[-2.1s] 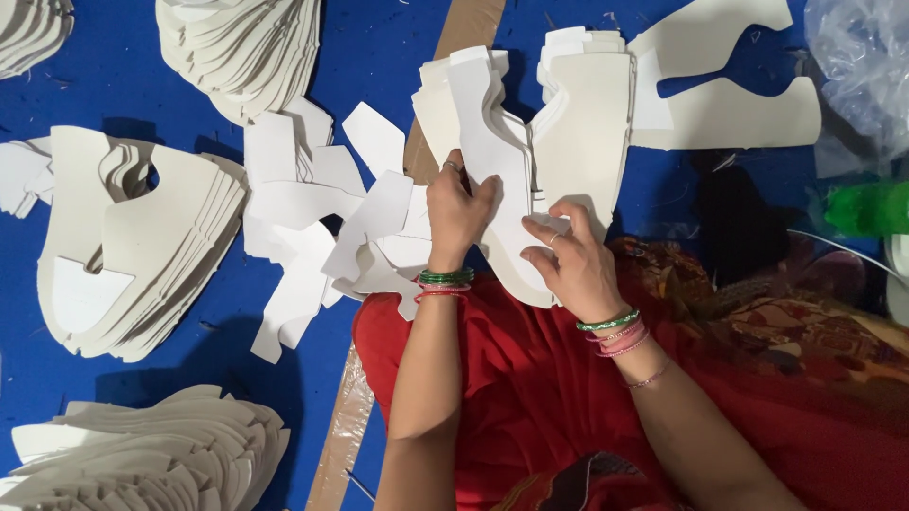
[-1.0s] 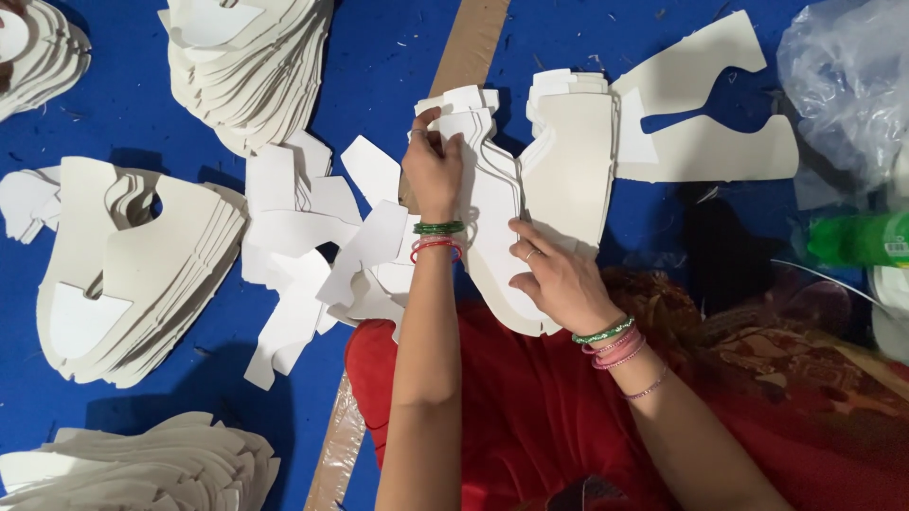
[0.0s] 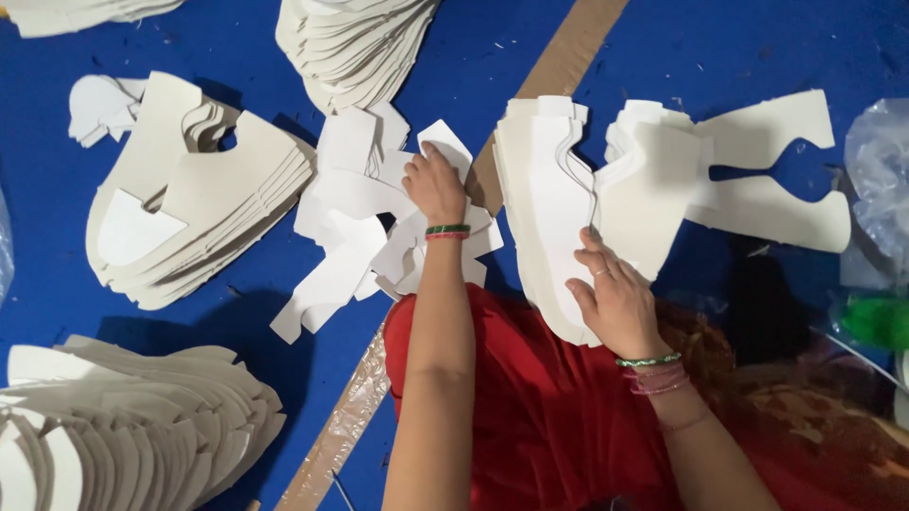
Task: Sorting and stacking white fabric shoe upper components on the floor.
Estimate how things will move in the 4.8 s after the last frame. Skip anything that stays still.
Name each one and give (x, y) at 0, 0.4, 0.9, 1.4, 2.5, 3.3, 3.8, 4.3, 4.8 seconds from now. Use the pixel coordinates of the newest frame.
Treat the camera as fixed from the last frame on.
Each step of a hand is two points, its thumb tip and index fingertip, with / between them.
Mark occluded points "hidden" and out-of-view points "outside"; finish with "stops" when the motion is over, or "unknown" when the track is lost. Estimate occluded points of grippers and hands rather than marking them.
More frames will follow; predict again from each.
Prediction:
white fabric side panel: (446, 149) (463, 156) (483, 121) (813, 218) (660, 202) (646, 200) (639, 200) (632, 198) (634, 205)
left hand: (451, 168)/(421, 141) (454, 163)/(457, 154) (454, 166)/(431, 150) (612, 274)/(601, 266) (595, 284)/(595, 285) (605, 273)/(610, 262) (596, 272)/(603, 259) (593, 271)/(604, 256) (603, 274)/(615, 264)
right hand: (570, 282)/(581, 254) (572, 278)/(584, 242) (585, 279)/(595, 248) (760, 239)/(774, 217) (652, 233)/(667, 210) (634, 226)/(655, 203) (650, 161)/(657, 151) (648, 162)/(656, 144) (607, 176)/(654, 139)

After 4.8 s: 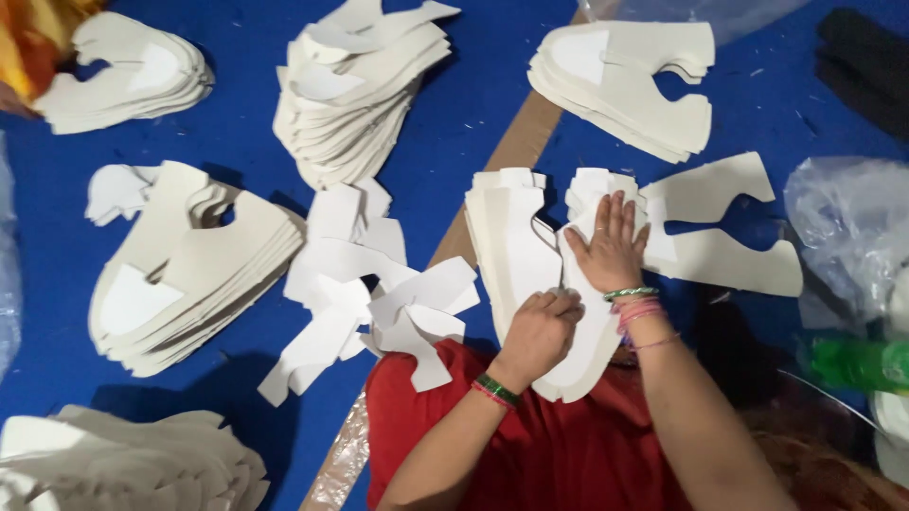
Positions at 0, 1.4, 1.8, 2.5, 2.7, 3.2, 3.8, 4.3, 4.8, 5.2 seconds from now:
white fabric side panel: (592, 258) (614, 270) hidden hidden hidden hidden hidden hidden hidden hidden
cream shoe upper with white toe patch: (703, 224) (807, 174) (569, 274) (582, 286) stops
white fabric side panel: (425, 290) (425, 290) (425, 290) (429, 276) (532, 348) (533, 282) (520, 257) (528, 259) (532, 244) (518, 277)
left hand: (569, 324)/(579, 314) (514, 267)/(514, 257) (518, 277)/(502, 242) (429, 276)/(436, 272) (497, 320)/(501, 321) (535, 293)/(527, 300) (519, 286)/(509, 270) (521, 291)/(511, 279) (510, 293)/(506, 266) (505, 292)/(511, 263)
right hand: (569, 233)/(608, 198) (821, 190)/(880, 178) (615, 305)/(642, 279) (643, 312)/(661, 294) (621, 314)/(585, 305) (587, 322)/(590, 295) (558, 353)/(553, 335) (555, 357)/(552, 337) (550, 352)/(543, 322) (527, 353)/(518, 334)

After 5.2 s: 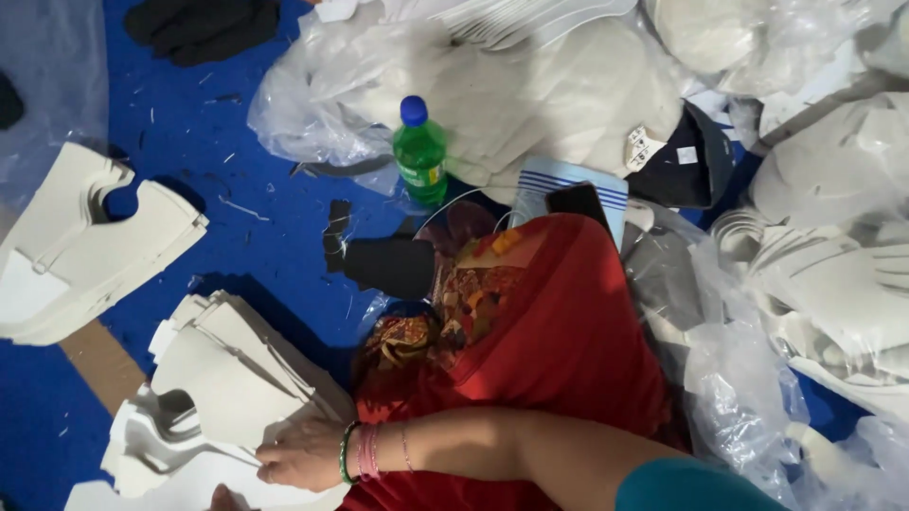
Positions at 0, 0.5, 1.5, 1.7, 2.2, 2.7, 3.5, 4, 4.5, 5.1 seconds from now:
white fabric side panel: (178, 478) (187, 460) (169, 466) (167, 469) (183, 453) (198, 452) (183, 438) stops
white fabric side panel: hidden hidden hidden hidden hidden hidden (222, 507) (223, 489) outside (237, 333)
left hand: (223, 465)/(194, 446) (173, 467)/(147, 475) (201, 453)/(195, 454) (189, 456)/(179, 454) (179, 446)/(165, 450) (127, 443)/(94, 449) (201, 509)/(173, 505) (234, 499)/(185, 495) outside (170, 472)/(140, 472)
right hand: (288, 479)/(265, 480) (288, 460)/(252, 462) (287, 463)/(257, 457) (287, 462)/(262, 457) (291, 460)/(229, 459) (294, 465)/(234, 462) (296, 460)/(239, 452) (294, 465)/(244, 452) (295, 465)/(245, 455) (236, 336)/(225, 320)

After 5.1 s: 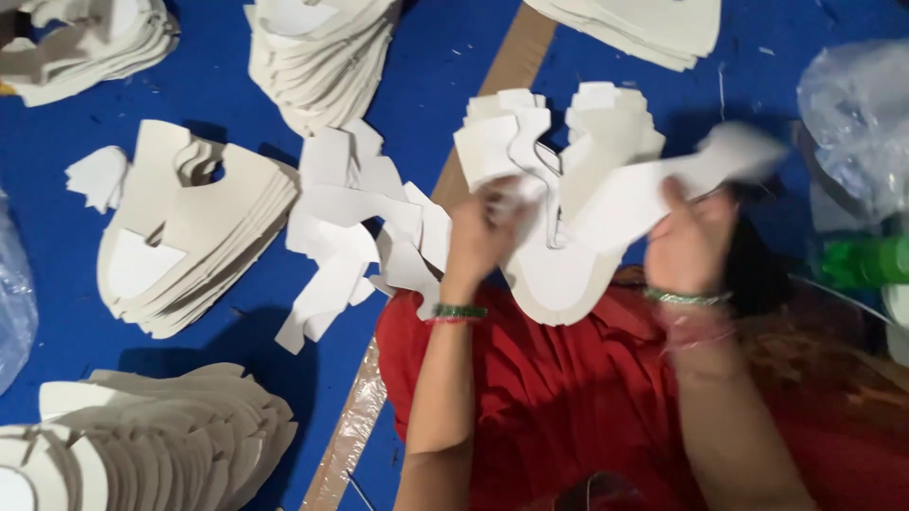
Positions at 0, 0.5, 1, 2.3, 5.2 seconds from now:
white fabric side panel: (660, 187) (611, 186) (593, 181) (582, 201) hidden
left hand: (519, 205)/(502, 183) (528, 244)/(529, 230) (543, 261)/(543, 255) (548, 270)/(554, 253) (564, 204)/(561, 172)
right hand: (657, 188)/(666, 171) (607, 199)/(629, 163) (593, 198)/(626, 158) (604, 164)/(622, 130) (546, 191)/(561, 144)

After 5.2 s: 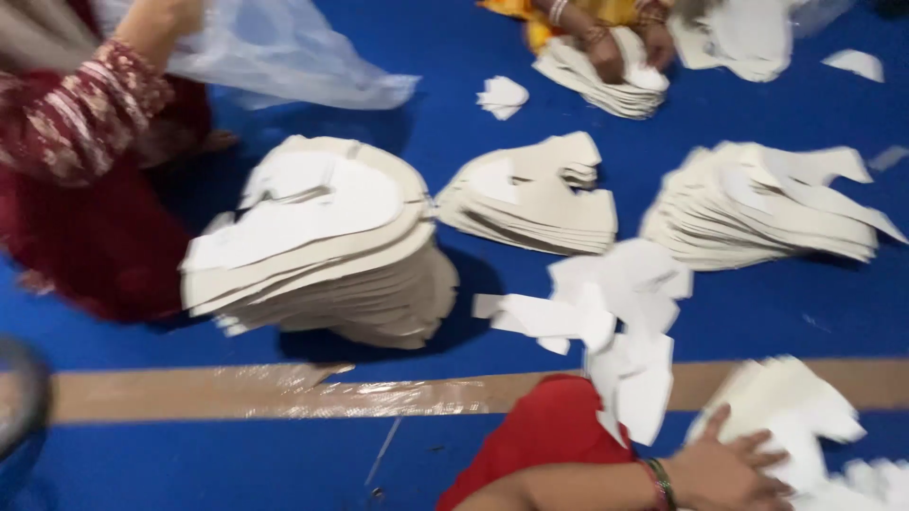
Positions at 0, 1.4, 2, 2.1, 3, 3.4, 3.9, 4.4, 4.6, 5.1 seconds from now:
cream shoe upper with white toe patch: hidden hidden hidden hidden outside outside (788, 484) (812, 492) stops
white fabric side panel: hidden hidden hidden hidden hidden hidden hidden hidden (624, 251) (669, 274)
left hand: outside/(803, 495) (769, 509)/(793, 460) (768, 504)/(795, 458) (769, 498)/(796, 453) (773, 482)/(789, 445) (864, 459)/(862, 377) (623, 312)/(630, 291) (612, 286)/(637, 267) (622, 309)/(644, 269) (672, 308)/(659, 297)
right hand: (742, 480)/(800, 474) outside outside outside outside outside outside outside outside outside

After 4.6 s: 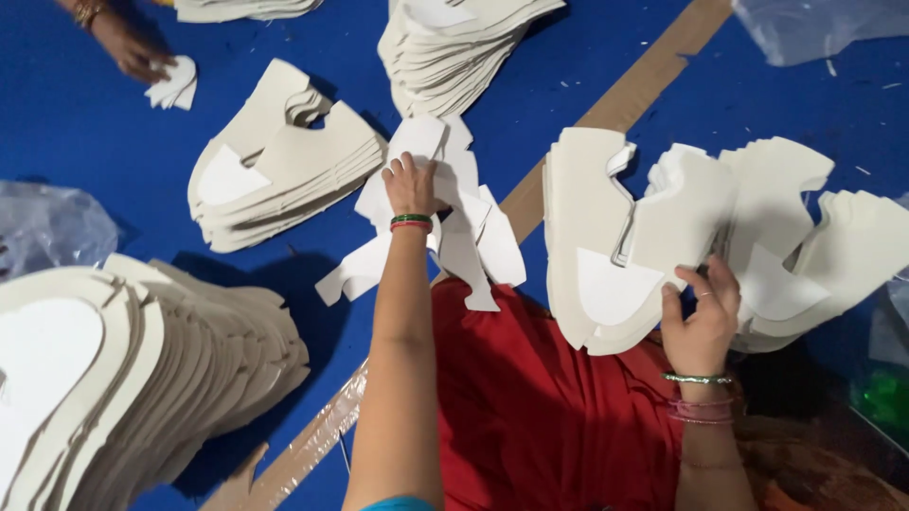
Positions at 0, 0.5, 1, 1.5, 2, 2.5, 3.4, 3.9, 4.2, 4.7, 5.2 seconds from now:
white fabric side panel: (415, 153) (445, 156) (427, 279) (422, 255) (457, 238) (472, 164) (485, 238) stops
white fabric side panel: (355, 270) (355, 270) (351, 276) (346, 283) (374, 283) (338, 279) (566, 182) (541, 216) (566, 222) stops
left hand: (445, 208)/(432, 162) (455, 193)/(440, 193) (407, 283)/(413, 263) (394, 287)/(391, 280) (419, 297)/(433, 273) (314, 292)/(314, 287) (576, 218)/(565, 199) (570, 232)/(556, 224) (584, 237)/(574, 223) (587, 238)/(578, 222) (591, 223)/(580, 206)
right hand: (667, 288)/(679, 272) (634, 282)/(642, 260) (448, 308)/(420, 235) (433, 285)/(415, 250) (433, 279)/(425, 264) (462, 208)/(493, 130) (583, 300)/(591, 274) (591, 294)/(605, 274) (587, 295)/(600, 275) (585, 296)/(604, 266) (588, 302)/(600, 275)

